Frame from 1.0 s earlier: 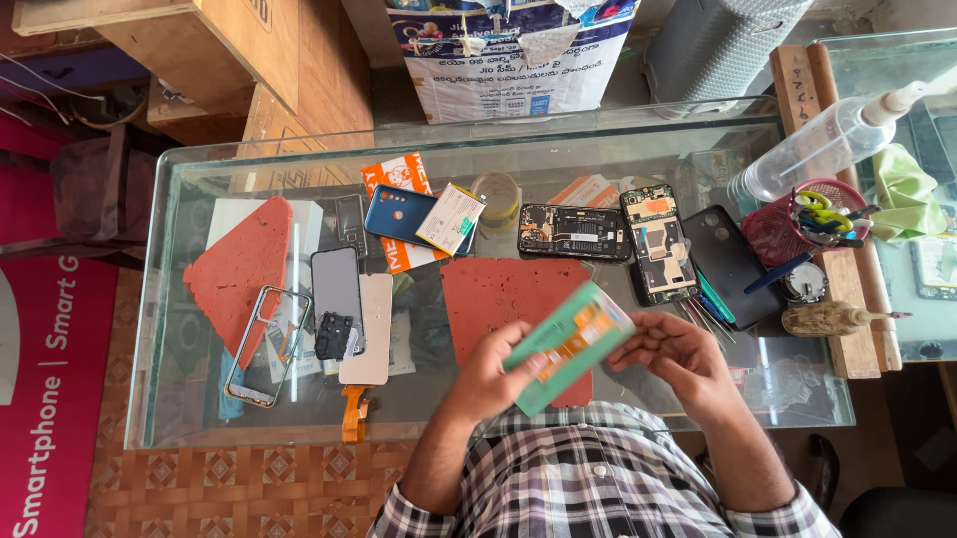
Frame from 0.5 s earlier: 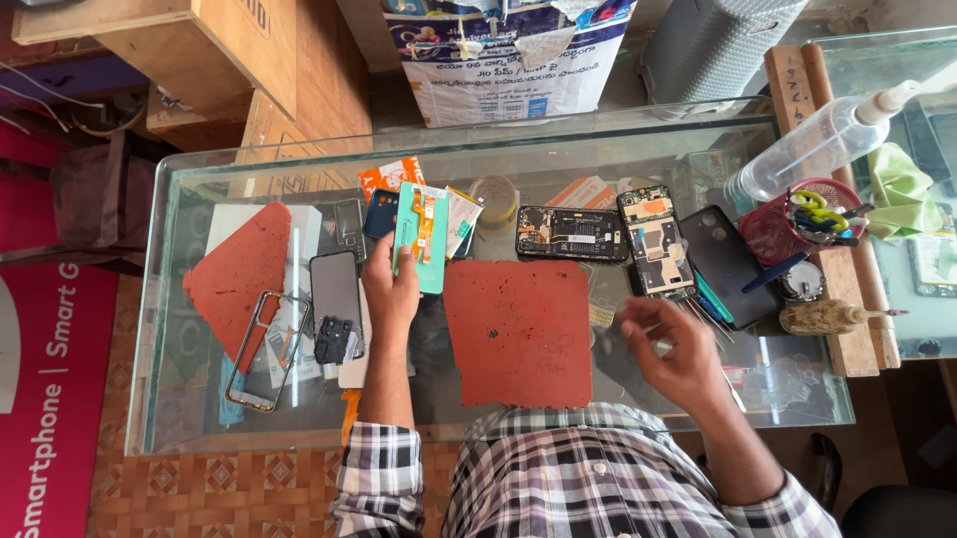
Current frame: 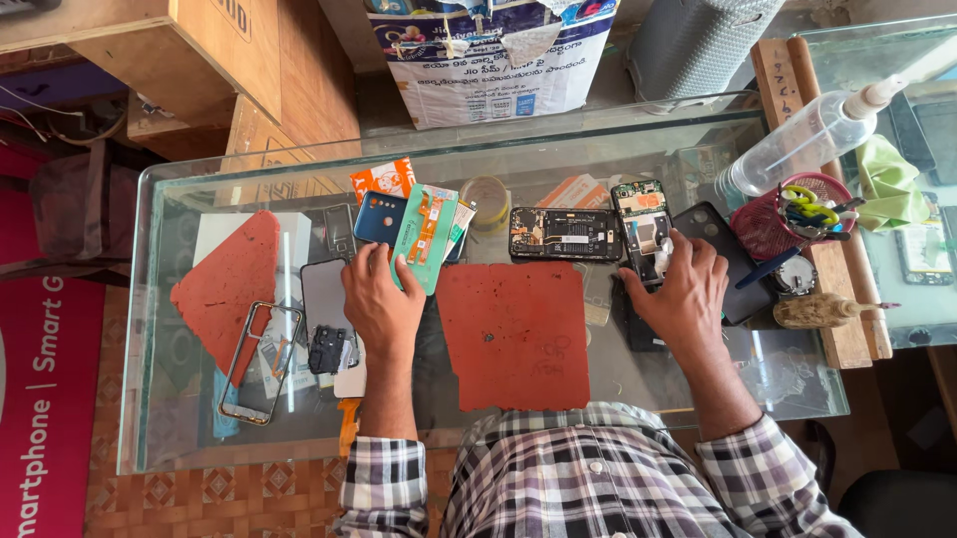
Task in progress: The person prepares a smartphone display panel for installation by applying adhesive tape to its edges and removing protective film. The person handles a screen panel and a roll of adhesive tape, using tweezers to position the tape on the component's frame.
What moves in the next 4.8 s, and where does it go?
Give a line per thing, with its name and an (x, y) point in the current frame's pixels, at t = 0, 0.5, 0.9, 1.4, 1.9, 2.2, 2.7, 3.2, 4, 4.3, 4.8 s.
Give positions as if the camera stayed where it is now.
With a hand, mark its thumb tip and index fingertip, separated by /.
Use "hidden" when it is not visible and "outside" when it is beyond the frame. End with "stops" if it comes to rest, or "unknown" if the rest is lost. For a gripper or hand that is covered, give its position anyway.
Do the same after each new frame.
smartphone frame with silver inner plate: (646, 233) (599, 266) (590, 313) (600, 323) (567, 322) (558, 333) (553, 338) (522, 337) (524, 338) (523, 337) (473, 368)
metal tweezers: hidden hidden hidden hidden hidden (681, 298) (681, 298) (687, 312) (607, 295) (575, 308) (607, 331)
left hand: (398, 257)/(385, 248) (547, 310)/(546, 272) (576, 335)/(585, 315) (589, 348)/(595, 327) (550, 326)/(563, 314) (539, 311)/(559, 314) (569, 316)/(547, 316) (522, 308)/(507, 306) (520, 306)/(515, 304) (519, 308)/(511, 307) (467, 329)/(458, 342)
right hand: (627, 274)/(676, 231) (587, 320)/(634, 265) (595, 333)/(603, 300) (593, 332)/(594, 310) (691, 281)/(702, 285) (635, 333)/(640, 311) (571, 368)/(576, 344) (699, 310)/(705, 312) (595, 307)/(607, 295) (572, 314)/(569, 297) (583, 316)/(590, 298)

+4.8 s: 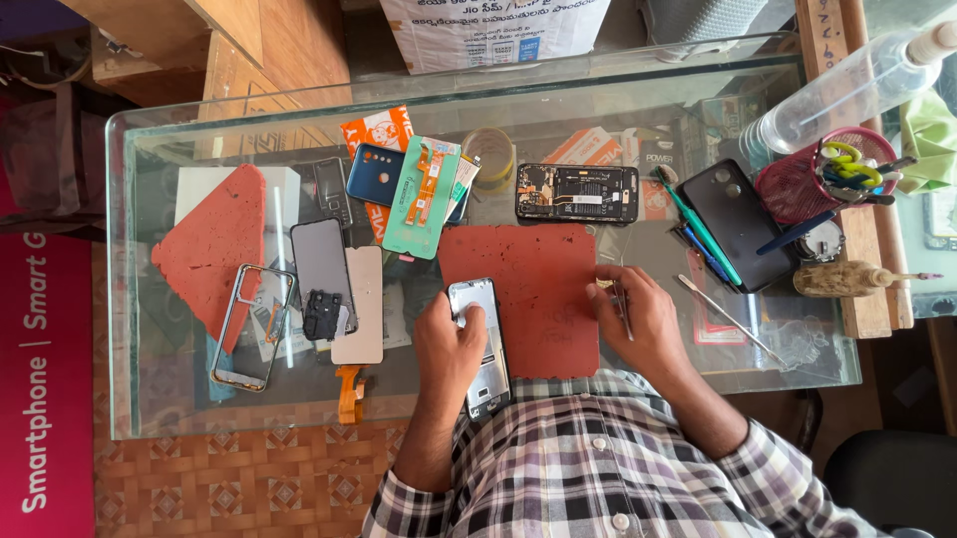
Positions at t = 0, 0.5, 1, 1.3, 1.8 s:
square red rubber mat: (520, 300) (531, 313) (823, 112) (644, 99) (664, 173)
metal tweezers: (622, 309) (632, 310) (862, 248) (672, 165) (801, 234)
left hand: (472, 305)/(462, 319) (470, 304)/(464, 314) (469, 301)/(472, 300) (468, 301)/(471, 299) (450, 300)/(455, 297)
right hand: (594, 292)/(602, 272) (586, 298)/(595, 276) (816, 157)/(835, 151) (668, 130)/(657, 126) (736, 179)/(762, 179)

